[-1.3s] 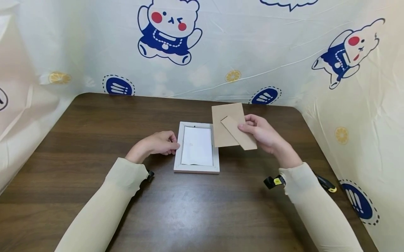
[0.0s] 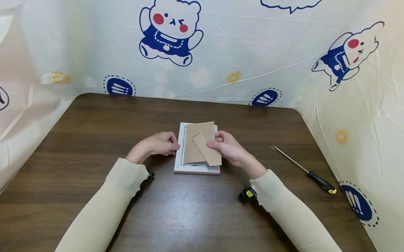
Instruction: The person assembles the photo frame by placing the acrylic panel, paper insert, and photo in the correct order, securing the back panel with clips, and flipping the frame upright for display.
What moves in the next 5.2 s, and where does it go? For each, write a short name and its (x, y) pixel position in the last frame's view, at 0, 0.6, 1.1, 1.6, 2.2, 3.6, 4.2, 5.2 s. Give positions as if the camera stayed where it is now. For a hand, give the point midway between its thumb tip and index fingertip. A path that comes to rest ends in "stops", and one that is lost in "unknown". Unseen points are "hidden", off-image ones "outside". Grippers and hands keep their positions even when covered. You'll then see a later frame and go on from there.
right hand: (203, 142) (201, 143) (202, 140) (203, 138) (201, 139) (198, 142) (199, 142) (280, 146)

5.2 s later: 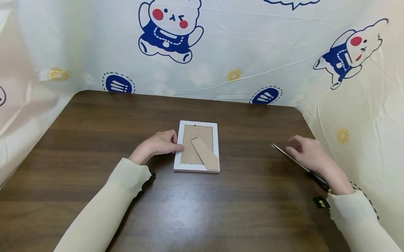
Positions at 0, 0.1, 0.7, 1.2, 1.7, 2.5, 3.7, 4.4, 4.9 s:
screwdriver with black and yellow handle: (305, 168) (305, 168) (306, 169) (294, 156) (266, 134) (232, 124) (226, 120) (223, 112) (219, 113)
right hand: (281, 145) (290, 152) (306, 172) (289, 160) (263, 137) (230, 126) (223, 122) (221, 114) (215, 113)

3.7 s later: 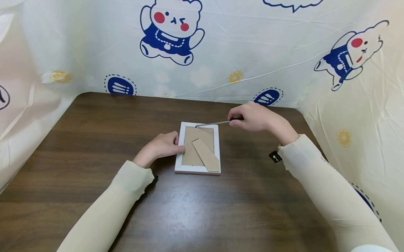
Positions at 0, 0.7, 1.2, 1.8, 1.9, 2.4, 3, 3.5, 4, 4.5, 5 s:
screwdriver with black and yellow handle: (227, 122) (224, 114) (220, 114) (217, 114) (217, 114) (216, 119) (214, 131) (213, 140) (210, 147) stops
right hand: (224, 123) (222, 115) (216, 115) (214, 115) (213, 115) (211, 119) (213, 137) (211, 145) (209, 152) stops

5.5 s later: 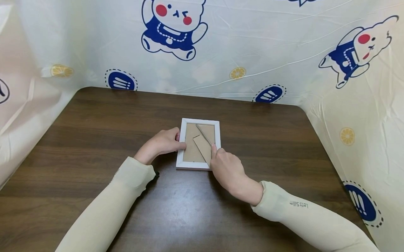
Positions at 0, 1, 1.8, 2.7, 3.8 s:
screwdriver with black and yellow handle: (211, 146) (223, 133) (210, 129) (200, 125) (188, 125)
right hand: (210, 151) (223, 139) (205, 128) (198, 122) (180, 115)

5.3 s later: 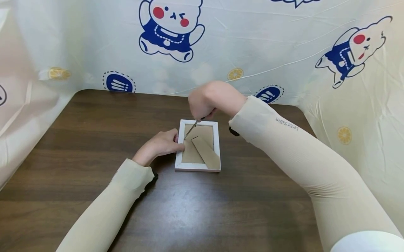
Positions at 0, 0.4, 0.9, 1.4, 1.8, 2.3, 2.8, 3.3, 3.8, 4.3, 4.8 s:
screwdriver with black and yellow handle: (198, 122) (202, 123) (206, 125) (212, 127) (216, 129) (219, 132) (222, 134) stops
right hand: (197, 118) (202, 118) (202, 124) (208, 127) (211, 130) (215, 133) (217, 136) stops

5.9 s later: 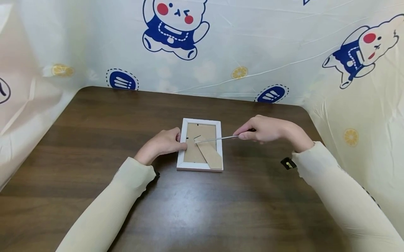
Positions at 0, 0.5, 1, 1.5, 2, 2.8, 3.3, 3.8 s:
screwdriver with black and yellow handle: (235, 137) (237, 150) (233, 151) (227, 153) (222, 156) (213, 156) (203, 158) (204, 151)
right hand: (231, 139) (233, 152) (230, 153) (233, 149) (233, 153) (230, 150) (212, 146) (207, 138)

